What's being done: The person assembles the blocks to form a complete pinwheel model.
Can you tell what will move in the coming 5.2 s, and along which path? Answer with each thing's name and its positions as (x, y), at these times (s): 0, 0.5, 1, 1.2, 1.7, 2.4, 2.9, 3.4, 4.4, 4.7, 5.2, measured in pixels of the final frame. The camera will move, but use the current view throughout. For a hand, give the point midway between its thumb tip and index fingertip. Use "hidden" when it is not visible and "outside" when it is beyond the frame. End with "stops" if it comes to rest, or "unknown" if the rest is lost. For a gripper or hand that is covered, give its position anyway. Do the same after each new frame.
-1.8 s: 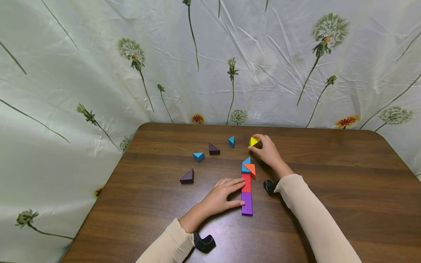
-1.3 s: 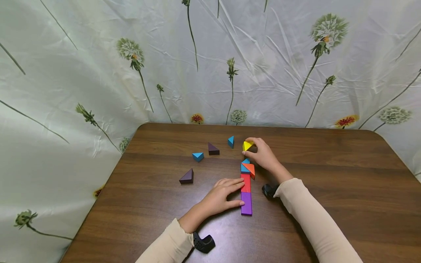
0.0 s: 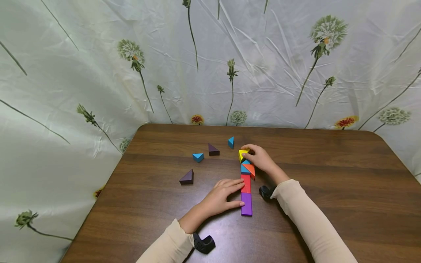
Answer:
right hand: (240, 152) (241, 155) (241, 156) (241, 156) (241, 156) (249, 152) (250, 181) (245, 198) stops

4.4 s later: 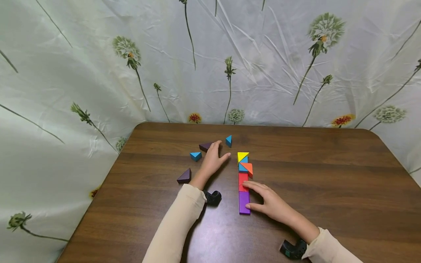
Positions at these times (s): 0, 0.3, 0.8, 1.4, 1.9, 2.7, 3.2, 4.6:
small blue triangular block: (229, 140) (229, 140) (229, 140) (228, 140) (226, 146) (231, 155) (232, 156) (236, 157)
left hand: (224, 147) (225, 143) (228, 141) (226, 141) (225, 148) (230, 157) stops

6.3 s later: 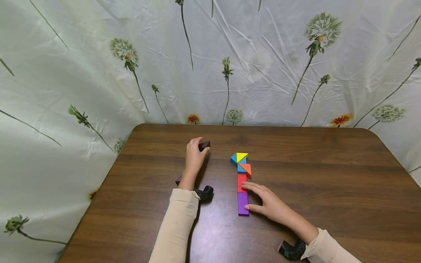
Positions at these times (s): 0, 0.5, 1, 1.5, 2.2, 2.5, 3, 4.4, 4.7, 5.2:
dark purple triangular block: (205, 145) (205, 145) (214, 148) (220, 157) (219, 156) (220, 160) (224, 161) (229, 161) stops
left hand: (204, 143) (204, 144) (212, 148) (218, 156) (215, 157) (216, 159) (220, 161) (226, 159) (225, 159) (215, 151)

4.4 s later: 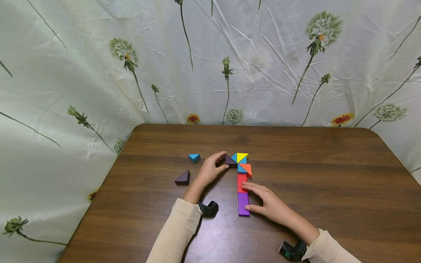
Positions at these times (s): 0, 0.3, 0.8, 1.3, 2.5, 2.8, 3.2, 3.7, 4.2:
small blue triangular block: (194, 158) (194, 158) (194, 158) (194, 158) (202, 154) (210, 156) (220, 163) (223, 168) (225, 168)
left hand: (226, 159) (226, 159) (215, 152) (195, 151) (199, 155) (208, 158) (218, 164) (222, 168) (220, 169)

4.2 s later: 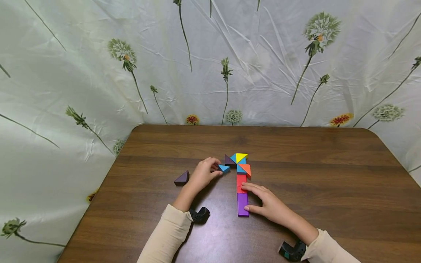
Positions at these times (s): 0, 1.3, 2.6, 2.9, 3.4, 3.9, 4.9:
dark purple triangular block: (183, 178) (183, 178) (183, 178) (183, 178) (184, 177) (188, 177) (220, 175)
left hand: (220, 169) (225, 168) (201, 168) (192, 172) (185, 179) (188, 179) (221, 178)

